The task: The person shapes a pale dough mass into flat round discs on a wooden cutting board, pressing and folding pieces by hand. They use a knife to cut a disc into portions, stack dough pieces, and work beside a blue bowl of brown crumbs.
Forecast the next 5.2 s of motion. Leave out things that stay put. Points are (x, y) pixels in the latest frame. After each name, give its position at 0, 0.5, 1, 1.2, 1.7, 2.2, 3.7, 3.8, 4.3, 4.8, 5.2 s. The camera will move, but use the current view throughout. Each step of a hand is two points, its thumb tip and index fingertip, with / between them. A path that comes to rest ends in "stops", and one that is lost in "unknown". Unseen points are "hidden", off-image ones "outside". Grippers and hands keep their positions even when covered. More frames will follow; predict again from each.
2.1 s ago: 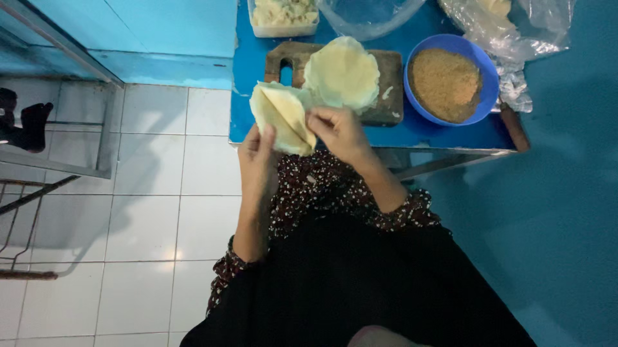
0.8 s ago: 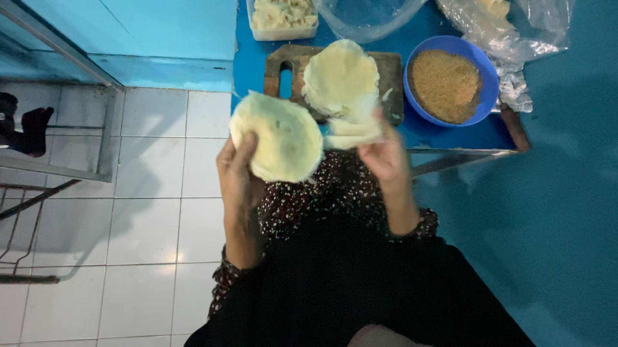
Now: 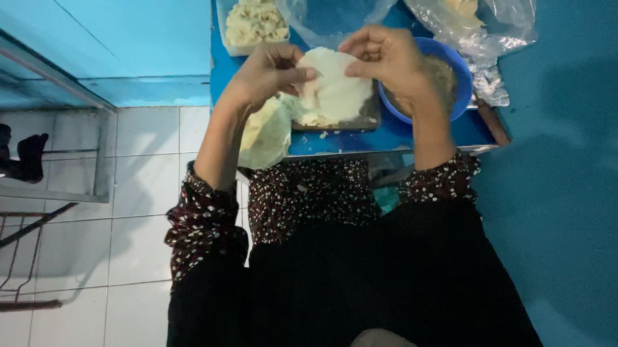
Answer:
single thin dough wrapper: (332, 85) (316, 78) (318, 82) (319, 85) (316, 88) hidden hidden hidden hidden hidden hidden
wooden-handled knife: (487, 114) (487, 114) (487, 114) (487, 114) (487, 114) hidden (357, 103) (352, 102) (323, 108) (320, 108) (328, 112)
left hand: (315, 74)/(310, 75) (294, 104)/(305, 103) (295, 100)/(299, 94) (317, 92)/(318, 64) (322, 128)/(300, 68) (315, 131)/(295, 68) (292, 128)/(296, 125) (294, 128)/(295, 128) (296, 129)/(294, 127) (297, 124)/(298, 119) (297, 132)/(300, 125)
right hand: (345, 72)/(343, 50) (336, 104)/(333, 99) (347, 99)/(333, 93) (336, 78)/(327, 60) (319, 118)/(332, 65) (450, 101)/(459, 86) (366, 140)/(373, 114) (358, 141)/(370, 112) (339, 136)/(347, 125) (333, 132)/(342, 122) (344, 135)/(352, 131)

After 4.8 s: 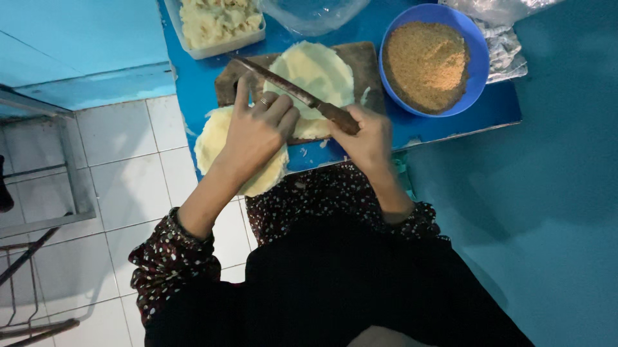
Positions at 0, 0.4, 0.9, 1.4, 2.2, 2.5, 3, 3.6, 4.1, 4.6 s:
wooden-handled knife: (311, 100) (320, 101) (322, 83) (318, 87) (312, 92) (330, 84) (352, 95) (332, 106) stops
left hand: (287, 121)/(288, 116) (289, 131)/(291, 122) (285, 116)/(290, 109) (287, 114)/(290, 107) (294, 125)/(295, 116) (294, 138)/(298, 116) (297, 124)/(280, 85) (303, 123)/(280, 87) (283, 105)/(285, 84) (283, 105)/(278, 64)
right hand: (328, 122)/(336, 109) (340, 123)/(349, 117) (333, 109)/(343, 100) (335, 111)/(344, 101) (339, 112)/(343, 96) (350, 111)/(356, 90) (368, 137)/(373, 109) (347, 146)/(351, 115) (341, 146)/(344, 115) (343, 149)/(345, 119)

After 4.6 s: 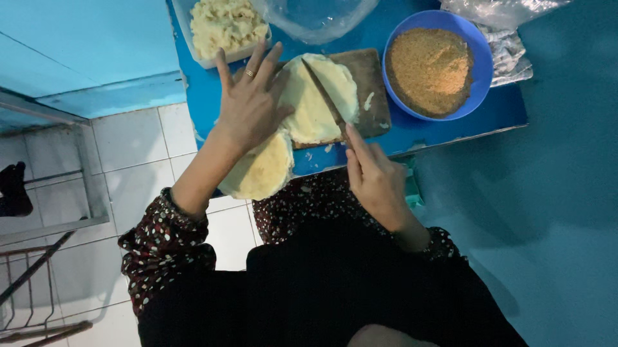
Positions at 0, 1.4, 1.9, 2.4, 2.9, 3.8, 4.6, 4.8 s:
wooden-handled knife: (334, 112) (326, 121) (329, 119) (321, 115) (319, 106) (317, 99) (324, 111) (321, 108)
left hand: (289, 111)/(284, 72) (287, 122)/(322, 83) (283, 115)/(319, 73) (282, 117)/(321, 71) (282, 106)/(317, 62) (284, 87)/(308, 51) (280, 94)/(307, 52) (281, 99)/(314, 54)
right hand: (348, 153)/(350, 124) (336, 159)/(334, 129) (335, 152)/(341, 119) (327, 148)/(330, 120) (331, 139)/(326, 107) (340, 142)/(328, 108) (349, 152)/(336, 119) (349, 154)/(335, 122)

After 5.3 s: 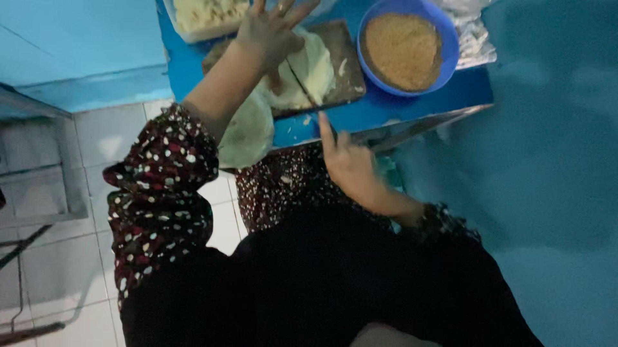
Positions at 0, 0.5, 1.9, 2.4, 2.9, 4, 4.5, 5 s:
wooden-handled knife: (311, 98) (311, 99) (317, 103) (315, 110) (315, 102) (301, 78) (295, 78) (339, 111)
left hand: (271, 86)/(295, 44) (272, 92)/(300, 49) (262, 95)/(295, 44) (266, 95)/(298, 44) (264, 86)/(292, 34) (268, 98)/(238, 30) (266, 95)/(284, 35) (257, 95)/(281, 33)
right hand: (337, 143)/(324, 110) (342, 150)/(328, 116) (342, 148)/(340, 119) (349, 160)/(333, 128) (351, 152)/(340, 123) (317, 116)/(317, 83) (316, 114)/(303, 77) (380, 156)/(376, 118)

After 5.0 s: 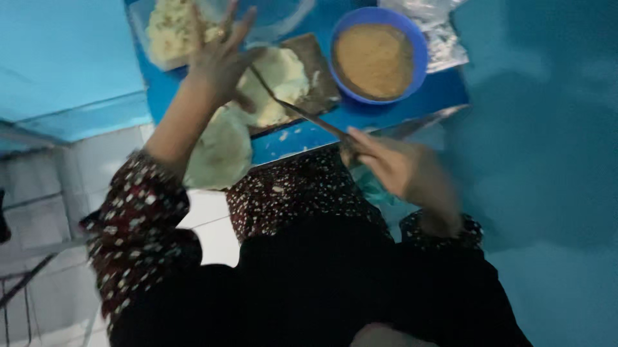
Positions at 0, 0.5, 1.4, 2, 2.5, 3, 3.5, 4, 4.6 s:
wooden-handled knife: (319, 122) (445, 77) (435, 84) stops
pale layered dough portion: (286, 75) (286, 75) (279, 66) (315, 28) (290, 71) (299, 81) stops
half-round layered dough portion: (261, 101) (261, 101) (261, 101) (261, 101) (261, 101) (261, 101) (258, 100) (238, 46) (289, 74)
left hand: (243, 112)/(261, 51) (244, 124)/(244, 112) (222, 79)/(220, 70) (292, 54)/(294, 26) (239, 45)/(258, 27) (195, 84)/(186, 71) (251, 99)/(217, 53) (240, 42)/(234, 33) (293, 60)/(293, 36)
right hand: (365, 163)/(356, 126) (445, 106)/(456, 86) (296, 93)/(263, 73) (323, 12)/outside (320, 105)/(295, 90) (259, 79)/(235, 55) (249, 76)/(234, 61) (269, 41)/(264, 15) (302, 83)/(311, 64)

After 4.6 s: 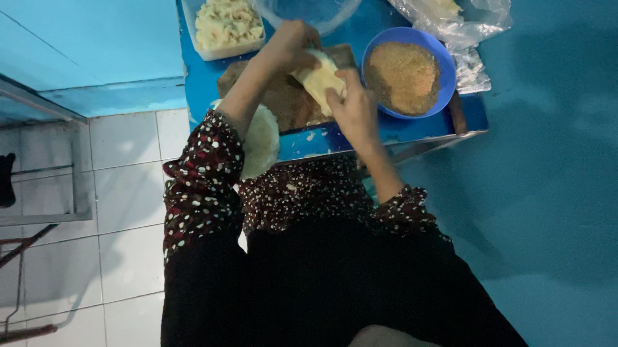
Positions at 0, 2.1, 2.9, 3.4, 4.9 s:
wooden-handled knife: (457, 108) (465, 103) (321, 105) (311, 105) (311, 104)
pale layered dough portion: (325, 85) hidden (304, 90) stops
right hand: (327, 90)/(338, 73) (470, 123)/(476, 105) (337, 147)/(338, 118) (328, 155)/(327, 125) (327, 163)/(329, 132)

